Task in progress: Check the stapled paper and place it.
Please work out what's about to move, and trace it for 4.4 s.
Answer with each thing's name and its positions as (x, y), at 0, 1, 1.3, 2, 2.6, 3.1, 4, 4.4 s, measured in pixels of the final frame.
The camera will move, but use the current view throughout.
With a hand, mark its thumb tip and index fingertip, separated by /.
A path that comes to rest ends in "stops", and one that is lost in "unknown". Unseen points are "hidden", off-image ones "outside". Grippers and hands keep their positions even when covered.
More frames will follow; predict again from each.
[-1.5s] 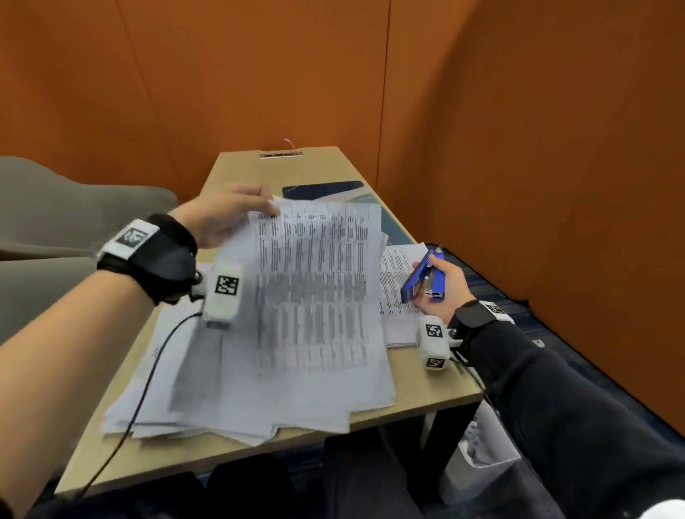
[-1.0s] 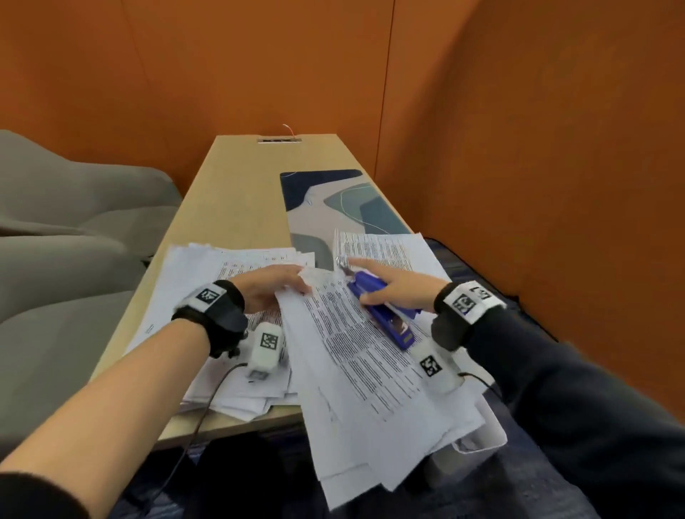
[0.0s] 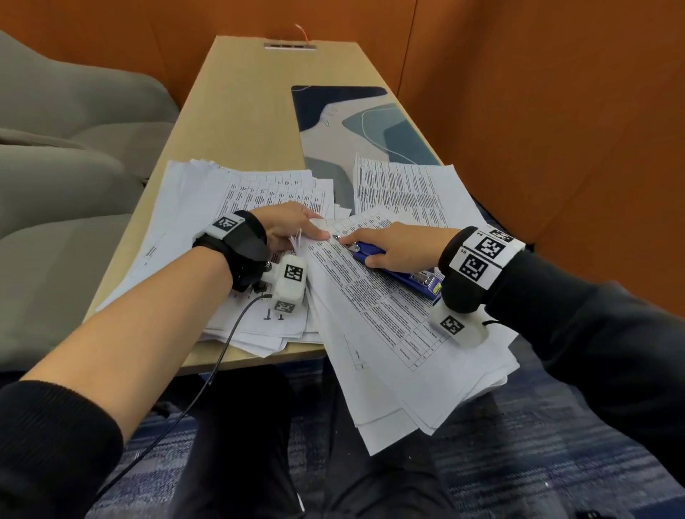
blue stapler: (394, 269) (353, 235) (414, 257) (396, 260) (364, 236) (443, 239) (569, 244) (488, 248)
set of printed sheets: (391, 326) (404, 331) (406, 324) (407, 323) (402, 312) (445, 284) (440, 282) (410, 137)
left hand: (326, 240)/(333, 237) (337, 235)/(320, 239) (341, 235)/(328, 232) (341, 236)/(334, 238) (341, 218)/(339, 228) (418, 174)/(416, 181) (389, 223)/(356, 191) (367, 73)/(359, 78)
right hand: (364, 255)/(343, 234) (363, 245)/(328, 226) (373, 257)/(355, 229) (358, 251)/(341, 225) (357, 236)/(330, 212) (456, 190)/(420, 168) (531, 228)/(545, 227) (441, 251)/(444, 232)

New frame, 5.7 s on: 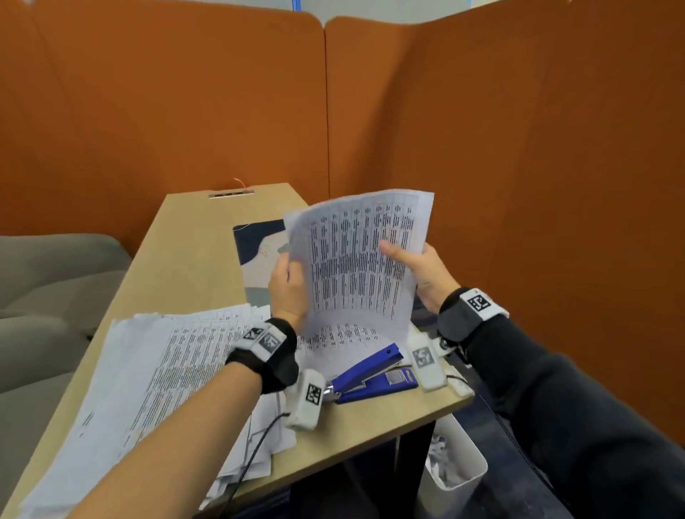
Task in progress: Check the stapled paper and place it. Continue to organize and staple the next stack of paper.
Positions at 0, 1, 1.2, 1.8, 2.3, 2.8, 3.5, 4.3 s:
blue stapler: (366, 379) (366, 379) (366, 379) (366, 379) (356, 383) (389, 219) (410, 106) (417, 114)
set of printed sheets: (355, 268) (355, 269) (351, 272) (356, 268) (319, 275) (332, 271) (378, 263) (381, 260)
left hand: (295, 251)/(307, 259) (288, 225)/(292, 190) (275, 222)/(272, 196) (294, 252)/(301, 260) (268, 245)/(274, 259) (288, 235)/(286, 251) (361, 210)/(358, 231) (368, 241)/(371, 239)
right hand: (380, 244)/(382, 232) (399, 204)/(402, 168) (412, 201)/(413, 179) (385, 266)/(386, 260) (367, 389)/(369, 373) (373, 243)/(391, 237) (379, 104)/(388, 134) (398, 107)/(404, 143)

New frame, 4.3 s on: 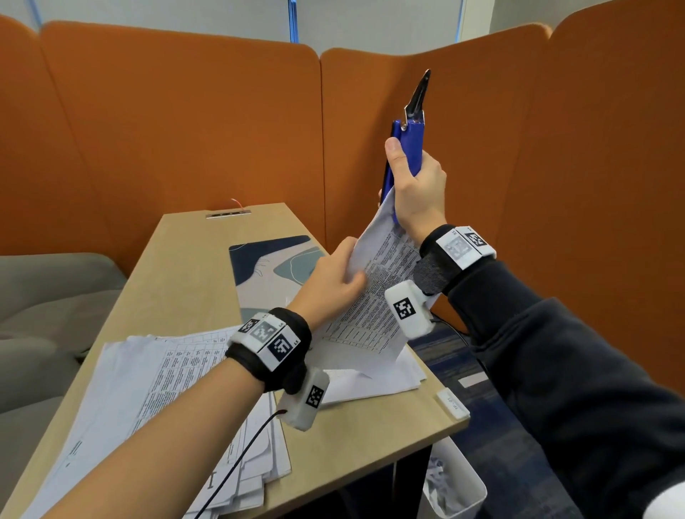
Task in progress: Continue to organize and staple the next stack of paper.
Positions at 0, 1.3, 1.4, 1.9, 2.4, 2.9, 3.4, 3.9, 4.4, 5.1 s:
blue stapler: (407, 148) (368, 333) (368, 333) (413, 301) (390, 324) (360, 378) (353, 376) (351, 371) (320, 366) (368, 380)
set of printed sheets: (375, 284) (338, 319) stops
set of printed sheets marked IT: (171, 380) (199, 418) (204, 414) (299, 375) (358, 408) (359, 422) (356, 424) (359, 426) (375, 442) (379, 443)
left hand: (362, 265)/(365, 263) (167, 341)/(162, 342) (192, 344)/(182, 326) (264, 291)/(246, 298) (288, 349)/(281, 355) (306, 354)/(312, 357) (305, 368)/(309, 361) (310, 364)/(318, 356) (306, 365)/(309, 366) (313, 369)/(315, 365)
right hand: (389, 140)/(396, 172) (378, 312)/(366, 313) (376, 312)/(366, 313) (404, 278)/(399, 291) (370, 313)/(366, 308) (335, 367)/(325, 353) (328, 364)/(319, 350) (329, 352)/(316, 347) (328, 373)/(302, 357) (342, 381)/(324, 360)

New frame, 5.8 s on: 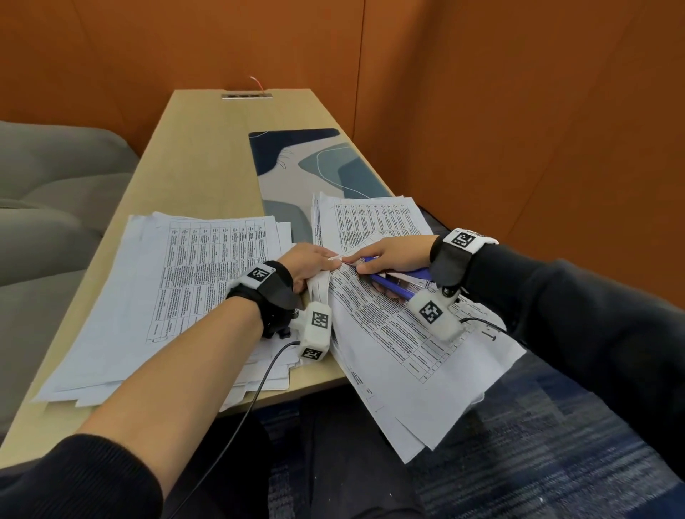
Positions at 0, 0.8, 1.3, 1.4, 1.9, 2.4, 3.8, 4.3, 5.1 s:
blue stapler: (392, 278) (424, 240) (541, 303) (521, 310) (461, 285) (395, 325) stops
set of printed sheets marked IT: (412, 342) (404, 333) (392, 314) (392, 316) (376, 164) (376, 143) (424, 174) (422, 178) (363, 192)
left hand: (341, 267)/(342, 264) (360, 235)/(354, 232) (333, 236)/(326, 245) (339, 266)/(338, 265) (316, 110)/(303, 124) (305, 94)/(303, 108) (348, 85)/(360, 74) (340, 119)/(353, 108) (291, 137)/(300, 155)
right hand: (354, 269)/(344, 263) (400, 240)/(357, 219) (510, 302)/(498, 281) (516, 326)/(504, 307) (430, 291)/(426, 269) (388, 219)/(388, 181) (506, 109)/(509, 74) (462, 140)/(469, 129) (386, 223)/(386, 217)

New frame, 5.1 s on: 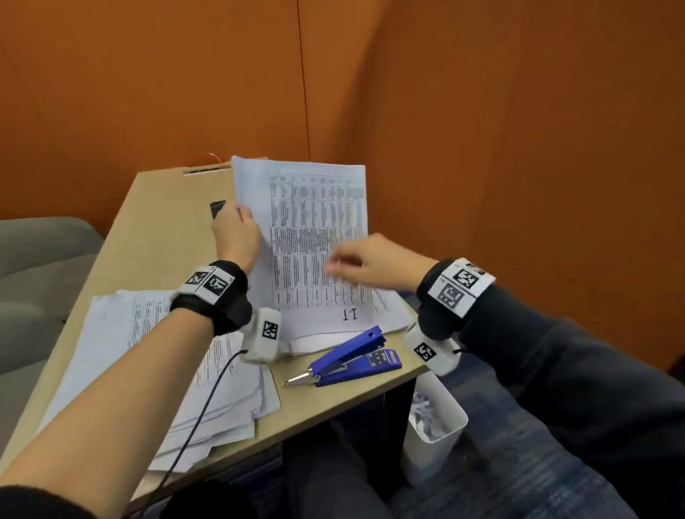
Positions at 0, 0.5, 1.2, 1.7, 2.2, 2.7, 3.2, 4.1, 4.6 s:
blue stapler: (349, 361) (340, 355) (364, 133) (364, 131) (387, 157) (346, 274) (355, 276) (399, 235) (336, 328)
set of printed sheets marked IT: (308, 246) (290, 275) (359, 295) (369, 303) (340, 262) (319, 268) stops
set of printed sheets: (144, 326) (144, 326) (144, 326) (144, 326) (144, 326) (197, 347) (197, 333) (324, 359) (320, 371)
left hand: (238, 209)/(247, 223) (247, 252)/(246, 266) (322, 216)/(323, 238) (339, 216)/(336, 234) (293, 240)/(286, 228) (151, 312)/(97, 309) (155, 288)/(146, 289) (267, 322)/(266, 305) (277, 309)/(284, 310)
right hand: (324, 271)/(327, 266) (351, 368)/(356, 341) (341, 143)/(351, 164) (348, 134)/(356, 167) (372, 150)/(371, 161) (344, 254)/(337, 258) (359, 258)/(347, 261) (382, 234)/(382, 231) (312, 316)/(301, 301)

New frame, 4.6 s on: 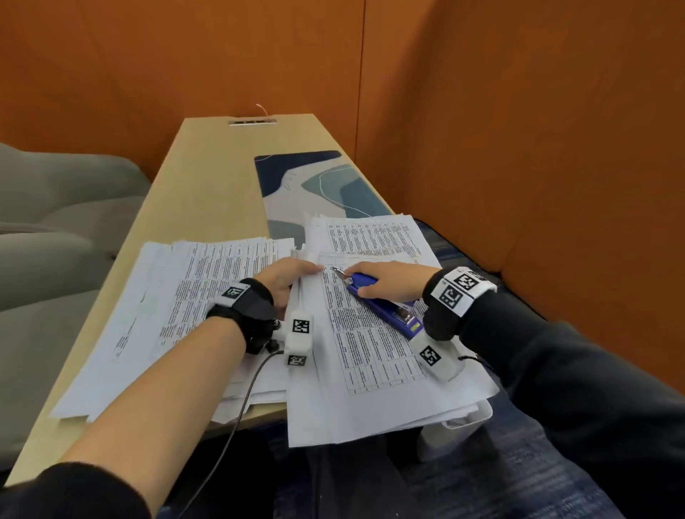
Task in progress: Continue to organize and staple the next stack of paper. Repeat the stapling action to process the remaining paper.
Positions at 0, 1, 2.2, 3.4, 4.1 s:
blue stapler: (381, 303) (371, 296) (386, 301) (378, 293) (429, 251)
set of printed sheets: (369, 348) (366, 347) (379, 367) (379, 364) (415, 328)
left hand: (321, 275)/(327, 276) (329, 283)/(323, 276) (317, 283)/(323, 280) (334, 268)/(333, 279) (380, 227)/(366, 226)
right hand: (357, 287)/(346, 270) (342, 279)/(331, 264) (358, 307)/(341, 277) (348, 296)/(332, 269) (428, 253)/(400, 227)

